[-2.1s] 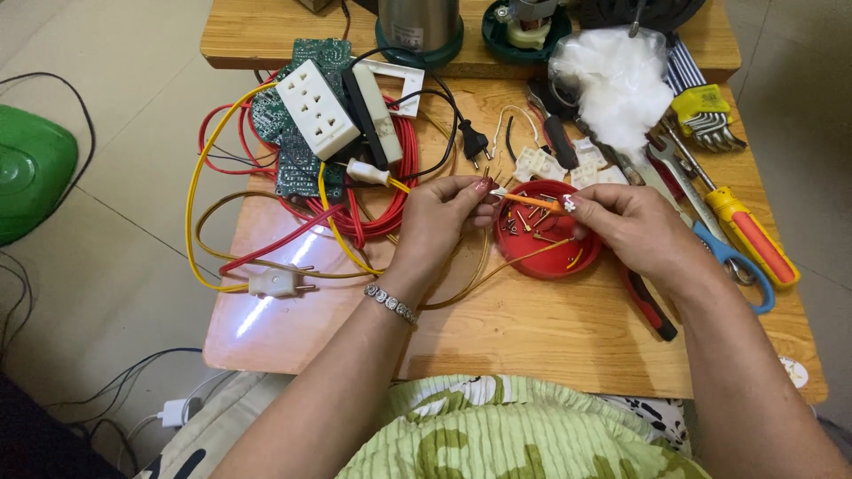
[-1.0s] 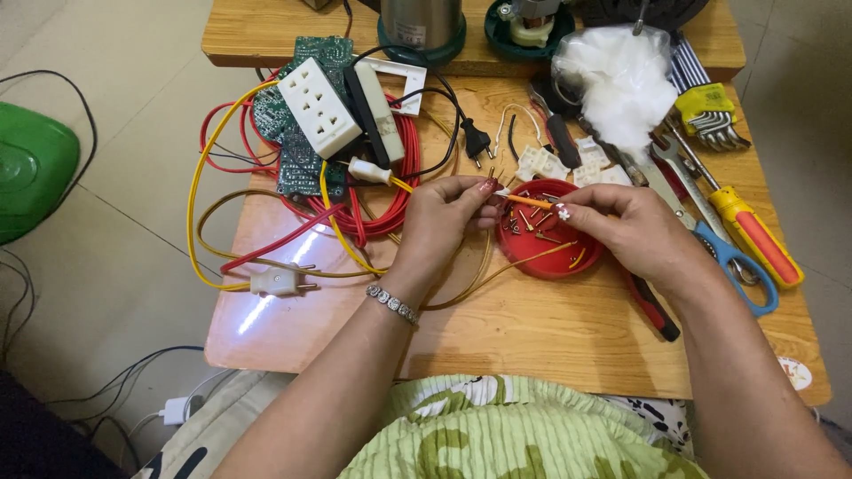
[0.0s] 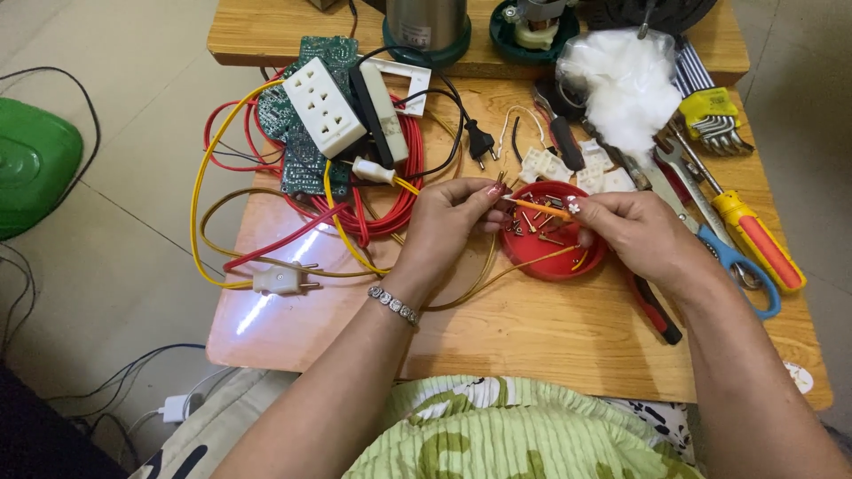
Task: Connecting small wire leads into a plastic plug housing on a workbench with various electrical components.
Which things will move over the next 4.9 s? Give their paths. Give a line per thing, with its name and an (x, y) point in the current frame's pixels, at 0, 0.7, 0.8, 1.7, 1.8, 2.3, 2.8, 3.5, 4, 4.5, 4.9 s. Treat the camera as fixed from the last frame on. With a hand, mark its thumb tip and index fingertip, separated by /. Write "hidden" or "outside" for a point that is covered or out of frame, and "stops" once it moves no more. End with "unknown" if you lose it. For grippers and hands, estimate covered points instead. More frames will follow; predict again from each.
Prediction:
right hand: (578, 200)/(571, 227) (567, 211)/(556, 219) (574, 205)/(562, 223) (558, 208)/(547, 217) (555, 211)/(544, 217) (562, 207)/(567, 240) (563, 218)/(551, 216) (550, 225)/(545, 216) (549, 228)/(545, 217) (551, 216)/(543, 213) (557, 217)/(545, 221)

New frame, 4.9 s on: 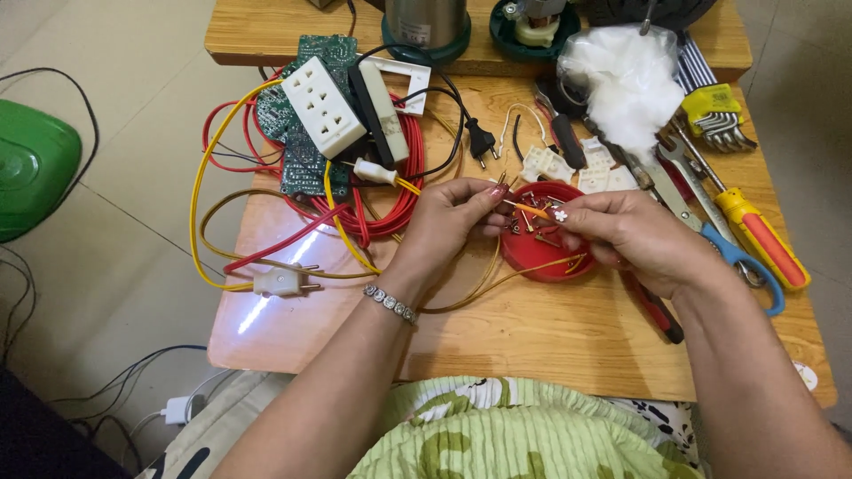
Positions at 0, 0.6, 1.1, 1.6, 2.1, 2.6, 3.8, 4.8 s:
orange tester screwdriver: (543, 214) (547, 219) (550, 224) (551, 206) (557, 199) (541, 219) (562, 177) (562, 179)
left hand: (499, 189)/(501, 189) (498, 189)/(502, 188) (504, 197)/(508, 200) (502, 188)/(505, 188) (491, 181)/(498, 176) (490, 183)/(491, 179) (482, 167)/(498, 182) (479, 163)/(502, 187)
right hand: (557, 216)/(546, 221) (553, 216)/(552, 236) (564, 222)/(576, 247) (567, 206)/(556, 211) (574, 205)/(563, 210) (503, 232)/(521, 232) (575, 187)/(569, 198) (577, 190)/(570, 197)

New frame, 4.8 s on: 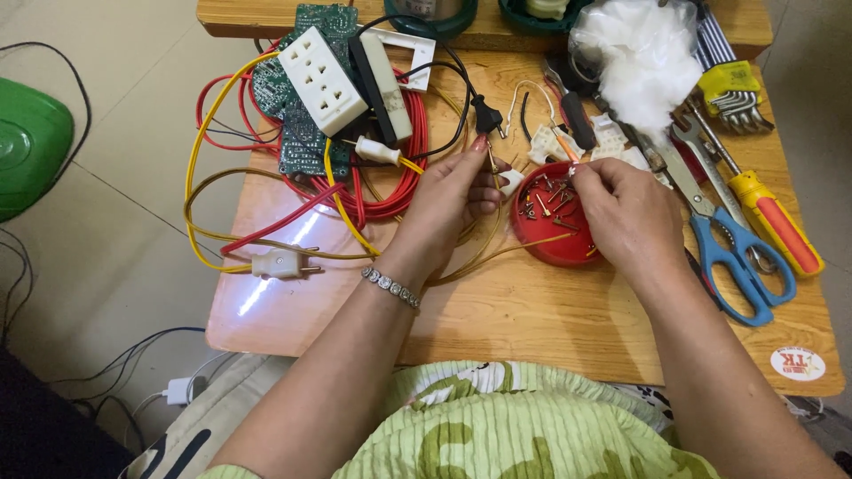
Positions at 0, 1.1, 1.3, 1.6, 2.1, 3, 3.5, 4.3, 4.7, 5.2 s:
orange tester screwdriver: (570, 153) (560, 198) (544, 168) (544, 168) (544, 168) (544, 168) (581, 166) (602, 150) stops
brownish-yellow power cord: (455, 275) (453, 253) (461, 235) (472, 220) (468, 279) (407, 271) stops
left hand: (482, 139)/(505, 165) (481, 136)/(488, 134) (458, 116)/(463, 118) (464, 116)/(472, 122) (515, 138)/(505, 132) (506, 187)/(509, 157) stops
right hand: (583, 167)/(575, 176) (566, 196)/(570, 199) (551, 223)/(543, 216) (534, 179)/(524, 179) (545, 192)/(539, 201) (560, 206)/(544, 196) (554, 215)/(554, 200) (578, 200)/(578, 196) (591, 198)/(583, 184) (584, 191)/(584, 194)

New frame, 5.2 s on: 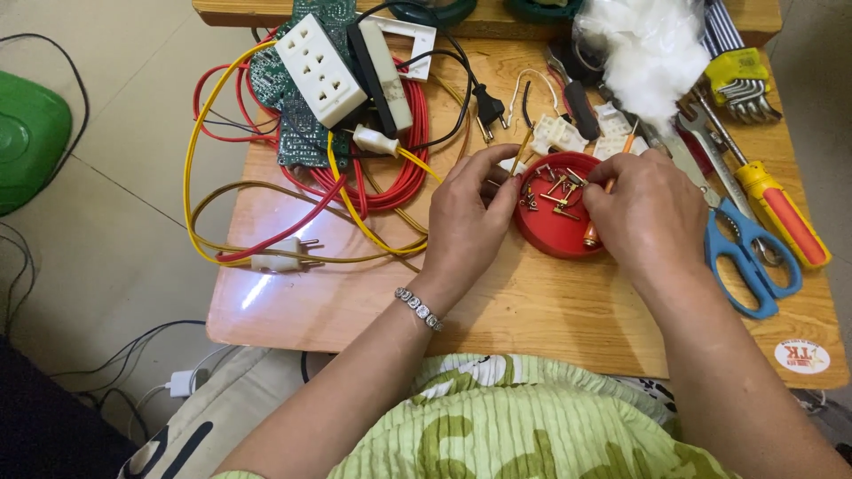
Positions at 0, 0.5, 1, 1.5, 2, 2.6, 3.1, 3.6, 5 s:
brass plug pin: hidden hidden hidden (520, 166) (522, 164) (529, 167) (528, 165) (530, 165) (537, 173)
left hand: (514, 182)/(517, 150) (504, 180)/(521, 125) (524, 169)/(539, 147) (527, 171)/(534, 153) (514, 167)/(513, 159) (520, 168)/(529, 166) (518, 171)/(527, 166) (522, 172)/(526, 166) (539, 179)/(545, 175)
right hand: (591, 184)/(591, 187) (600, 181)/(596, 186) (542, 182)/(543, 171) (537, 173)/(534, 164) (535, 171)/(534, 171) (534, 165)/(535, 184) (531, 181)/(537, 170) (533, 182)/(534, 173) (529, 156)/(521, 157)

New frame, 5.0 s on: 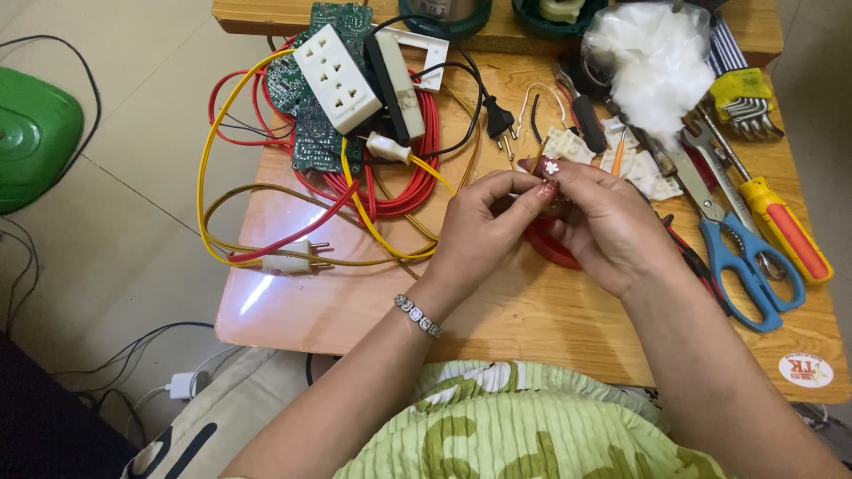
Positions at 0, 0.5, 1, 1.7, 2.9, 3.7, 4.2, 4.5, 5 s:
brownish-yellow power cord: (413, 273) (478, 268) (481, 295) (484, 297) (483, 294) (485, 291) (483, 294) stops
brass plug pin: (547, 184) (493, 144) (501, 140) (508, 153) (513, 156) (531, 156) (531, 164) (531, 168) hidden
left hand: (550, 189)/(556, 185) (481, 148)/(489, 146) (488, 131)/(493, 130) (498, 141)/(503, 134) (507, 143)/(509, 133) (531, 155)/(531, 132) (528, 169)/(528, 144) (524, 168)/(522, 156) (513, 180)/(503, 188)
right hand: (539, 166)/(531, 167) (557, 159)/(554, 163) (519, 180)/(518, 180) (523, 185)/(518, 190) (523, 184)/(520, 188) (538, 175)/(525, 182) (535, 177)/(520, 189) (535, 176)/(520, 191) (526, 198)/(530, 197)

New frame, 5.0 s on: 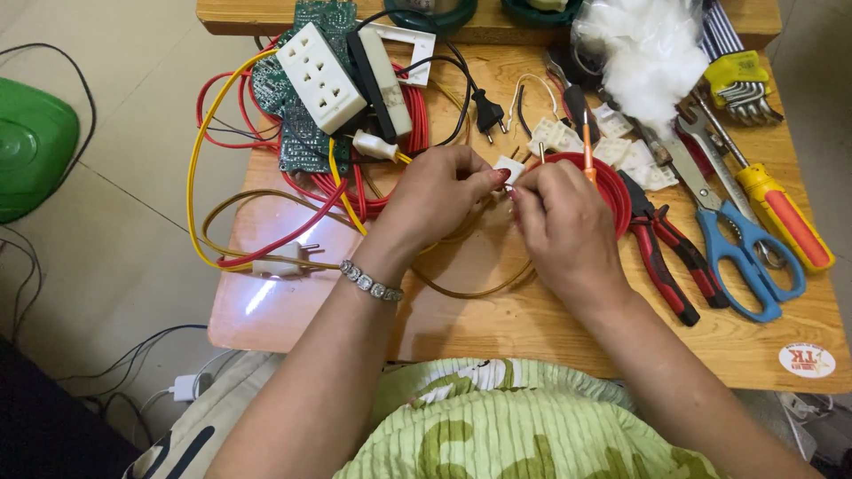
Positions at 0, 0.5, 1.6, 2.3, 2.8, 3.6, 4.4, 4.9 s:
left hand: (502, 175)/(493, 184) (511, 179)/(500, 196) (514, 167)/(509, 193) (499, 194)/(492, 209) (513, 168)/(517, 150) (503, 176)/(501, 179) (502, 180)/(502, 190) (488, 150)/(501, 133)
right hand: (516, 193)/(520, 192) (522, 193)/(524, 191) (538, 191)/(528, 189) (517, 204)/(517, 198) (535, 185)/(519, 187) (522, 200)/(523, 192) (525, 195)/(524, 190) (537, 179)/(532, 179)

